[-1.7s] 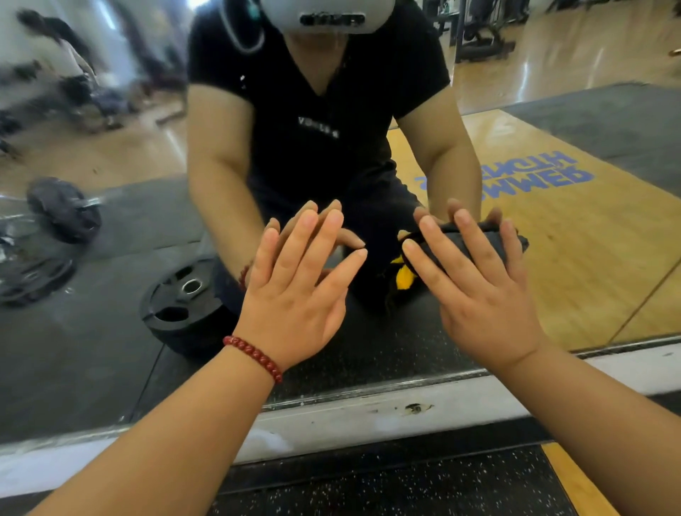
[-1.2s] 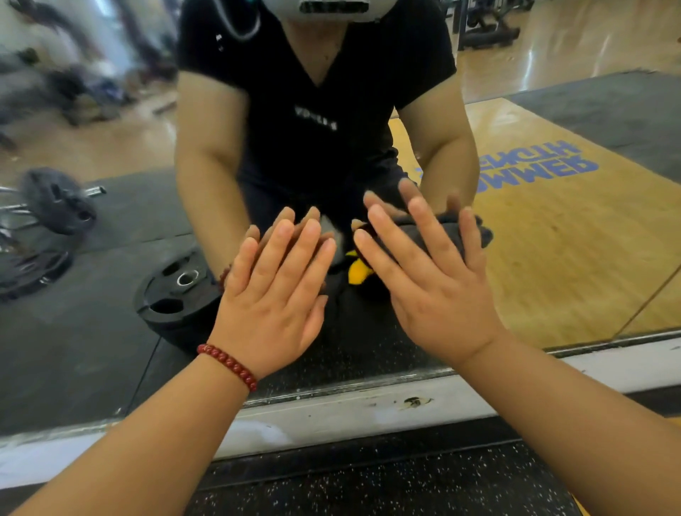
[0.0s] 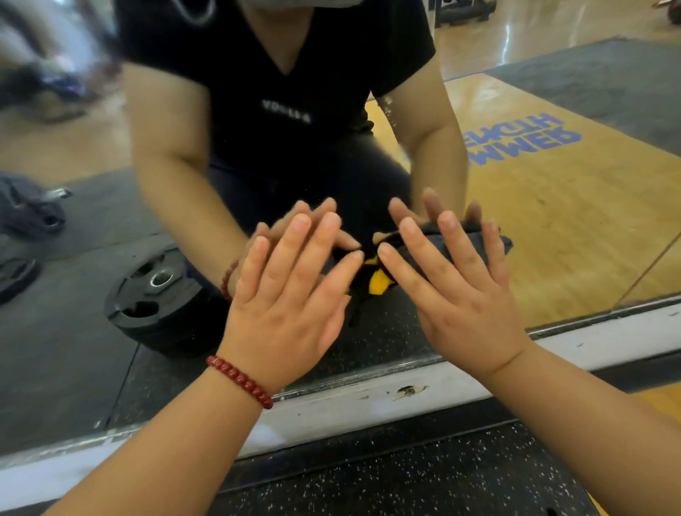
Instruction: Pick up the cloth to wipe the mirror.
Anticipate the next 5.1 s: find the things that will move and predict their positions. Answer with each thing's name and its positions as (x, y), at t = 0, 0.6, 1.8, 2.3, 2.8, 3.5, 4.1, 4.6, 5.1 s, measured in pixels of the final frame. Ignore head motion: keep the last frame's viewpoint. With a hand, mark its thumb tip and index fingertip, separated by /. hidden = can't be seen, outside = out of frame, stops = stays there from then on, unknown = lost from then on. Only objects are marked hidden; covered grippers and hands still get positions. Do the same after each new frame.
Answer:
dark gray and yellow cloth: (436, 251) (421, 302) (454, 287) (444, 293) (431, 274) (442, 269) (433, 298) (401, 245) (381, 220)
left hand: (338, 284)/(354, 240) (321, 322)/(329, 276) (369, 307)/(382, 264) (350, 313)/(361, 268) (348, 309)/(368, 264) (358, 302)/(374, 264) (333, 320)/(341, 272) (312, 284)/(307, 215) (281, 262)/(271, 178)
right hand: (428, 271)/(390, 235) (412, 311)/(371, 285) (454, 297)/(424, 267) (436, 304)/(406, 271) (420, 287)/(390, 253) (431, 283)/(395, 253) (423, 311)/(388, 283) (378, 266)/(338, 231) (355, 257)/(308, 222)

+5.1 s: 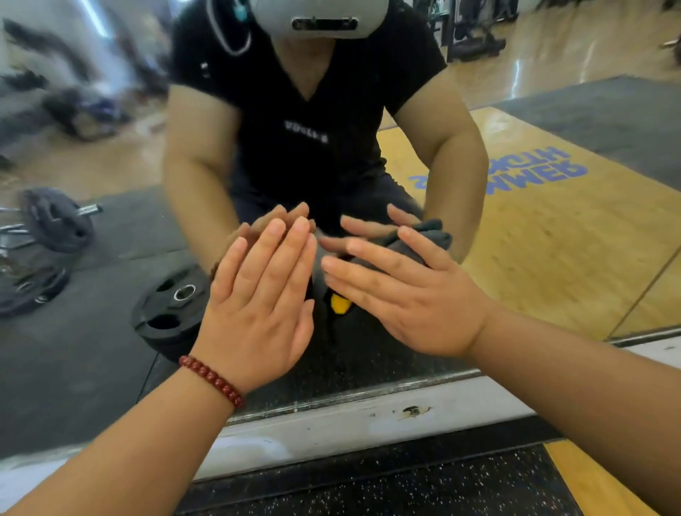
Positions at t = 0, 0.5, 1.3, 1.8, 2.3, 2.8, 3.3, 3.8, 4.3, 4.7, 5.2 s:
dark gray and yellow cloth: (392, 255) (411, 246) (451, 183) (504, 187) (505, 196) (471, 170) (459, 189) (464, 194) (458, 190) (461, 169) (431, 165)
left hand: (308, 287)/(307, 223) (316, 265)/(319, 196) (320, 234)/(341, 162) (362, 222)/(394, 166) (363, 221)/(389, 167) (362, 223)/(384, 169) (345, 224)/(359, 161) (343, 224)/(359, 157) (343, 223)/(359, 159) (342, 221)/(361, 157) (302, 225)/(320, 156)
right hand: (369, 285)/(332, 255) (393, 263)/(350, 241) (437, 203)/(387, 168) (490, 199)/(450, 164) (488, 209)/(449, 177) (434, 180)/(412, 149) (436, 187)/(411, 165) (440, 196)/(416, 174) (434, 194)/(412, 169) (435, 178)/(411, 153) (404, 168)/(390, 162)

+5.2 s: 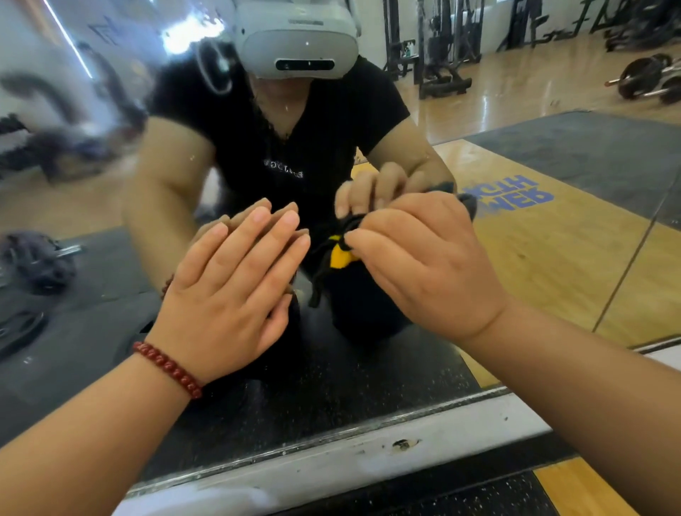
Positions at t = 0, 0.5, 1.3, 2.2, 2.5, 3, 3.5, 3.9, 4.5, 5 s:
dark gray and yellow cloth: (392, 226) (397, 261) (409, 222) (382, 138) (366, 111) (343, 106) outside outside outside outside
left hand: (281, 279)/(295, 221) (282, 281)/(297, 221) (258, 236)/(269, 161) (221, 212)/(214, 119) (220, 214)/(216, 121) (200, 167)/(180, 51) (184, 57)/outside (196, 41)/outside outside outside
right hand: (369, 229)/(357, 223) (374, 277)/(338, 252) (383, 244)/(340, 222) (358, 155)/(303, 121) (345, 136)/(286, 92) (308, 135)/(253, 103) outside outside outside outside

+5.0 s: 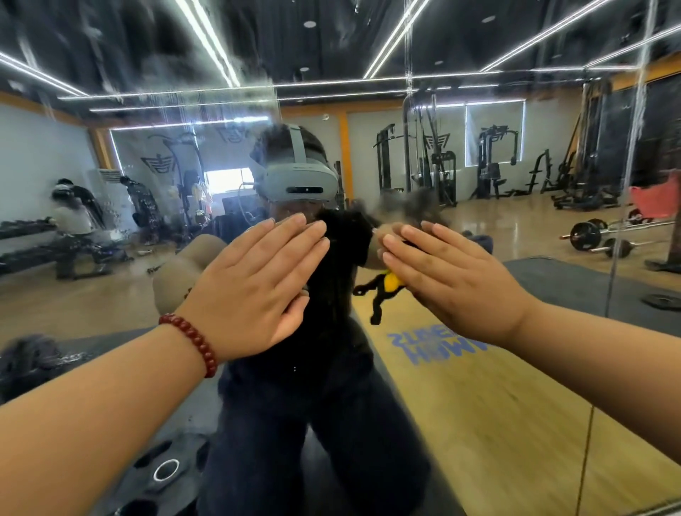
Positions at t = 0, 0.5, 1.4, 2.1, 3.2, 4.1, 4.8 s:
dark gray and yellow cloth: (432, 262) (396, 238) (413, 245) (416, 244) (424, 242) (427, 242) (396, 244)
left hand: (305, 282)/(320, 227) (302, 283)/(308, 222) (302, 282)/(308, 223) (301, 281)/(307, 222) (300, 282)/(309, 223) (302, 282)/(308, 223) (282, 287)/(290, 225)
right hand: (413, 270)/(385, 239) (372, 250)/(364, 215) (397, 256)/(390, 231) (408, 250)/(390, 228) (412, 253)/(392, 228) (420, 251)/(393, 227) (385, 254)/(358, 230)

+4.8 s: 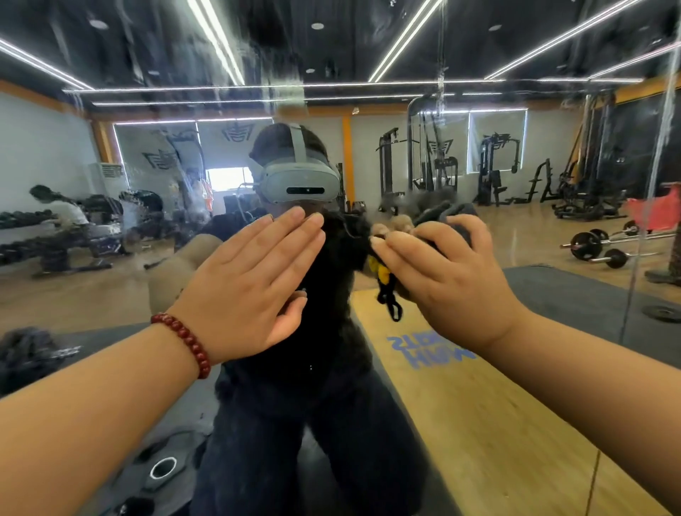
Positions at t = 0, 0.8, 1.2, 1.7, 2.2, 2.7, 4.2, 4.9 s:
dark gray and yellow cloth: (421, 243) (382, 216) (394, 208) (386, 291) (363, 344) (364, 346) (381, 171) (386, 151)
left hand: (302, 283)/(314, 220) (302, 284)/(312, 221) (304, 281)/(314, 216) (280, 327)/(290, 264) (277, 367)/(286, 308) (279, 375)/(285, 315) (305, 268)/(303, 197) (306, 171)/(293, 89)
right hand: (409, 253)/(382, 228) (361, 226)/(342, 199) (375, 220)/(361, 183) (370, 321)/(337, 286) (340, 369)/(315, 356) (342, 369)/(320, 357) (362, 200)/(337, 157) (358, 179)/(336, 130)

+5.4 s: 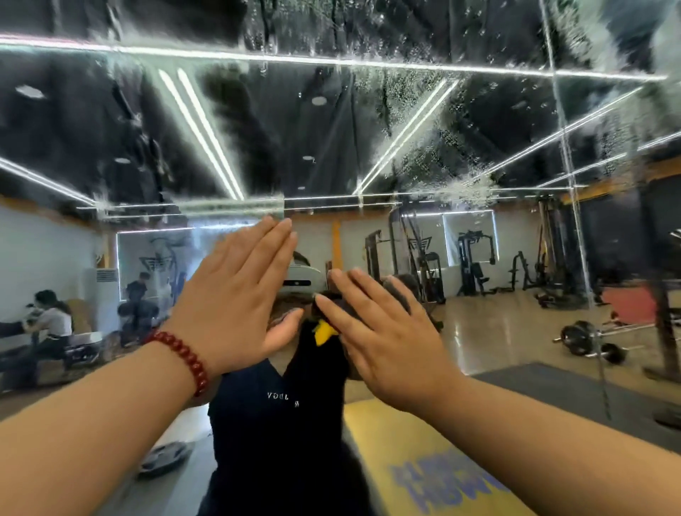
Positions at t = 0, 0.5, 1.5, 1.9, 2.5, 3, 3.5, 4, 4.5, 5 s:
dark gray and yellow cloth: (366, 304) (369, 212) (358, 69) (349, 6) outside outside outside outside outside outside
left hand: (298, 304)/(284, 233) (304, 240)/(294, 182) (285, 93)/(285, 52) (279, 52)/(276, 10) outside outside outside outside outside outside
right hand: (345, 331)/(323, 292) (349, 230)/(332, 194) (340, 90)/(322, 48) (330, 23)/outside outside outside outside outside outside outside

